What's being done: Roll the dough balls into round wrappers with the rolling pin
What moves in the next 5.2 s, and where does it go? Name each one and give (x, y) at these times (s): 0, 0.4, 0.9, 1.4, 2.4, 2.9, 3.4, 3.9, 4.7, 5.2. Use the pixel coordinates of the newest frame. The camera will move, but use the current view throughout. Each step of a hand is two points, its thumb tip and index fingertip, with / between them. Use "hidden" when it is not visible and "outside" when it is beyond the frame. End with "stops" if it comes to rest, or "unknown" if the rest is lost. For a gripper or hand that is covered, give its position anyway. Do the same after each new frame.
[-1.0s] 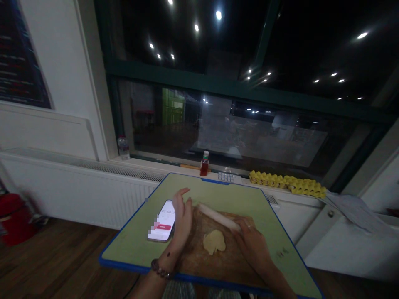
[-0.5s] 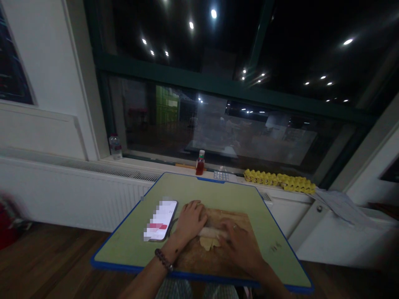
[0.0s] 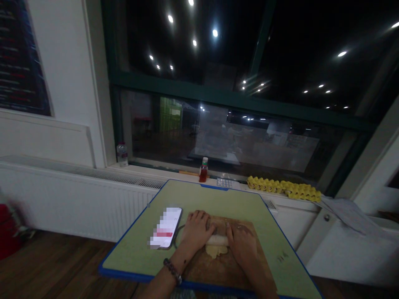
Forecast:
wooden rolling pin: (218, 240) (218, 237) (217, 236) (217, 239) (216, 239) (218, 239) (219, 241) (217, 232) (218, 244) (217, 250)
left hand: (212, 224)/(209, 221) (210, 223)/(207, 222) (209, 224)/(207, 226) (208, 228)/(209, 229) (208, 226)/(207, 230) (209, 227)/(208, 223) (210, 229)/(211, 218) (209, 219)/(210, 209) (210, 232)/(214, 221) (208, 242)/(212, 229)
right hand: (235, 235)/(229, 227) (231, 228)/(231, 232) (230, 228)/(229, 232) (229, 229)/(228, 235) (229, 231)/(225, 233) (230, 229)/(226, 227) (230, 235)/(229, 227) (225, 220)/(224, 210) (232, 243)/(227, 230) (231, 252)/(228, 235)

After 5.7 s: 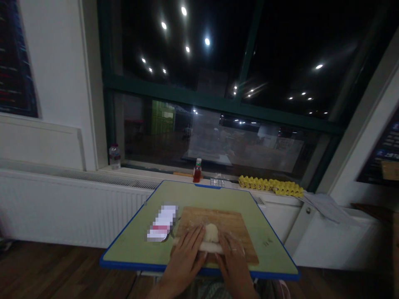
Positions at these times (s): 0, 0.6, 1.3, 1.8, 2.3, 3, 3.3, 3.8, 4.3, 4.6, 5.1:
wooden rolling pin: (209, 247) (230, 212) (227, 216) (225, 216) (226, 216) (226, 216) (218, 223) (214, 235) (218, 239) (218, 243) (217, 238)
piece of pale dough: (211, 233) (210, 233) (207, 227) (204, 221) (207, 237) (211, 235) stops
left hand: (203, 255)/(206, 231) (208, 237)/(214, 221) (209, 219)/(209, 225) (204, 225)/(207, 218) (209, 255)/(213, 230) (218, 241)/(216, 230) (199, 212)/(197, 206) (207, 216)/(205, 212) (206, 221)/(206, 211) (203, 226)/(206, 215) (204, 224)/(206, 212)
right hand: (218, 255)/(217, 237) (240, 222)/(239, 218) (237, 228)/(237, 225) (237, 228)/(237, 226) (236, 227)/(237, 225) (236, 227)/(236, 224) (232, 233)/(229, 228) (226, 228)/(221, 222) (217, 224)/(218, 215) stops

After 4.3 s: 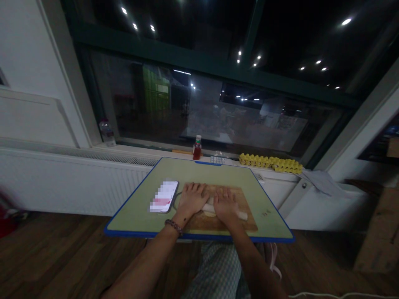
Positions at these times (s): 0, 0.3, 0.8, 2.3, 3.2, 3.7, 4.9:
wooden rolling pin: (218, 210) (218, 214) (217, 210) (215, 198) (213, 204) (211, 198) (224, 189)
left hand: (206, 195)/(206, 186) (204, 200)/(206, 189) (205, 197)/(206, 186) (206, 181)/(203, 181) (205, 188)/(208, 186) (210, 182)/(206, 186) (206, 195)/(207, 193)
right hand: (217, 198)/(218, 189) (217, 202)/(218, 189) (216, 199)/(216, 190) (219, 183)/(217, 179) (214, 189)/(213, 185) (218, 203)/(216, 195) (232, 197)/(232, 193)

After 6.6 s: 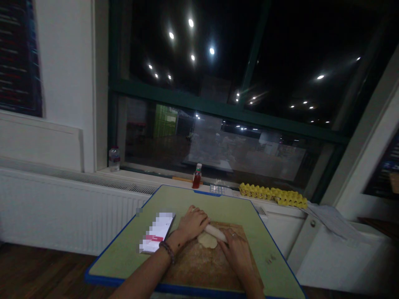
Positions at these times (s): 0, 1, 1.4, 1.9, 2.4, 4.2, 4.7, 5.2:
wooden rolling pin: (217, 233) (219, 226) (216, 234) (216, 239) (215, 239) (217, 249) (216, 238) (215, 233)
left hand: (209, 218)/(208, 223) (208, 246)/(209, 233) (205, 217)/(205, 212) (204, 221)/(205, 214) (204, 227)/(206, 216) (209, 231)/(210, 222) (207, 214)/(204, 208) (206, 209)/(203, 207)
right hand: (223, 241)/(219, 232) (227, 236)/(226, 227) (220, 241)/(217, 231) (226, 232)/(220, 231) (214, 224)/(212, 224) (217, 238)/(215, 225) (215, 222)/(214, 214) (215, 214)/(214, 210)

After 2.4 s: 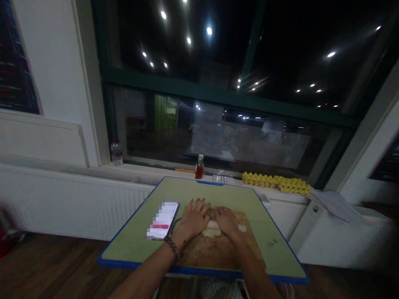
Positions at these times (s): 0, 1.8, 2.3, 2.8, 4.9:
wooden rolling pin: (218, 226) (220, 235) (219, 225) (218, 220) (217, 229)
left hand: (207, 215)/(209, 205) (212, 219)/(212, 210) (209, 203)/(206, 197) (208, 198)/(205, 197) (214, 221)/(213, 216)
right hand: (216, 212)/(215, 212) (220, 225)/(217, 213) (217, 210)/(217, 203) (217, 203)/(216, 199) unknown

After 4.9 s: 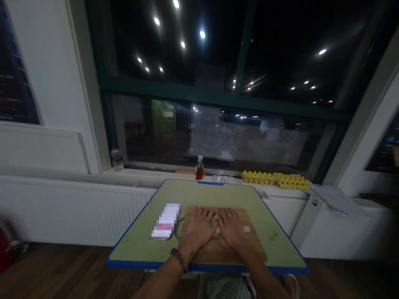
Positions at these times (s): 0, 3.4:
left hand: (216, 218)/(215, 214) (212, 208)/(207, 205)

